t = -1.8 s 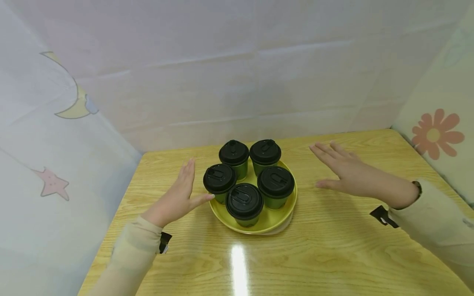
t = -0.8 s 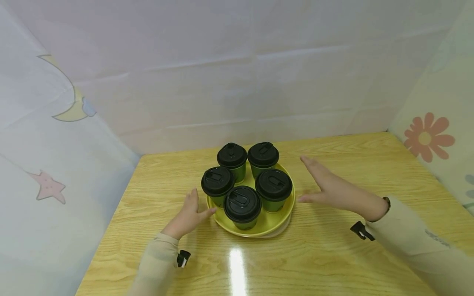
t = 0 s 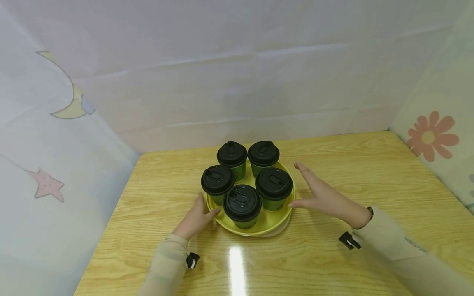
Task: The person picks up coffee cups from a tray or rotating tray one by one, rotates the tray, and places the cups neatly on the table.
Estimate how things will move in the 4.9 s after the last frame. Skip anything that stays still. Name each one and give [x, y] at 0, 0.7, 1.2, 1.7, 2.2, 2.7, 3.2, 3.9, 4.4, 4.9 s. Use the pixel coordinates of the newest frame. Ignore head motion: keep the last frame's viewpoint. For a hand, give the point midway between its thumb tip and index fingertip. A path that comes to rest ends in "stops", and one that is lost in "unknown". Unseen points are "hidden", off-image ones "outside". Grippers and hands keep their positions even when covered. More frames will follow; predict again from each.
green coffee cup with black lid: [273, 188] [273, 188] [273, 188] [273, 188] [273, 188] [273, 188] [273, 188] [284, 179] [294, 173] [303, 169]

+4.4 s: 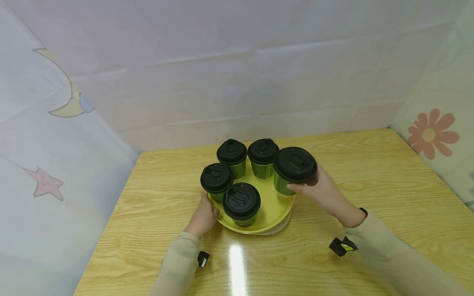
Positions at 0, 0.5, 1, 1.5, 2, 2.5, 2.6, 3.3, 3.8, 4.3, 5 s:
green coffee cup with black lid: [294, 171] [304, 168] [311, 167] [321, 166] [328, 166] [335, 166] [336, 166] [345, 165] [348, 165] [350, 163] [354, 161]
right hand: [298, 171] [307, 167] [314, 167] [324, 166] [329, 167] [335, 165] [336, 165] [344, 165] [347, 164] [349, 163] [354, 160]

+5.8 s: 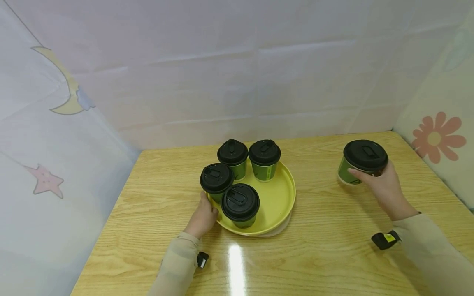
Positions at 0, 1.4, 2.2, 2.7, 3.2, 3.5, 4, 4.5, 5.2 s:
green coffee cup with black lid: [363, 162] [368, 161] [374, 160] [377, 158] [382, 159] [383, 160] [388, 159] [392, 158] [398, 158]
right hand: [365, 160] [371, 157] [375, 157] [380, 155] [386, 155] [387, 156] [390, 156] [395, 154] [402, 154]

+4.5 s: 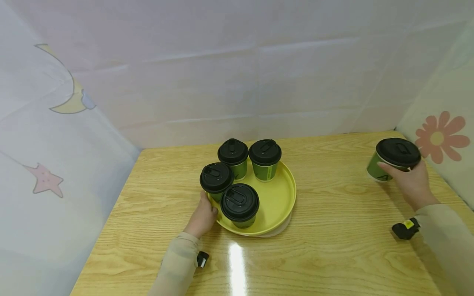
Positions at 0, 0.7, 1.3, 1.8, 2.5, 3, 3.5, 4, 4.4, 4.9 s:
green coffee cup with black lid: [394, 159] [401, 159] [406, 158] [412, 159] [418, 159] stops
right hand: [397, 154] [405, 154] [411, 153] [422, 153] [423, 155] [424, 155] [423, 155] [423, 157] [425, 163] [439, 172]

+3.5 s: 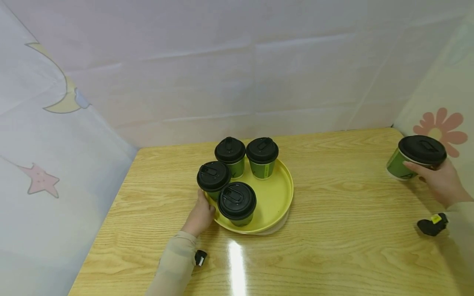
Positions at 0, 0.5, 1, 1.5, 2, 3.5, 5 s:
right hand: [419, 152] [419, 154] [421, 160] [435, 169] [434, 177] [383, 171] [355, 166]

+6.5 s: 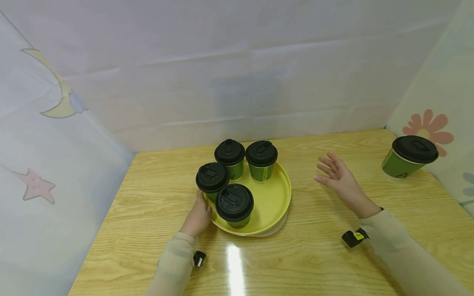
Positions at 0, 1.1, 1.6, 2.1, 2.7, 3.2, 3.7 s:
right hand: [328, 163] [315, 160] [310, 161] [305, 162] [300, 164] unknown

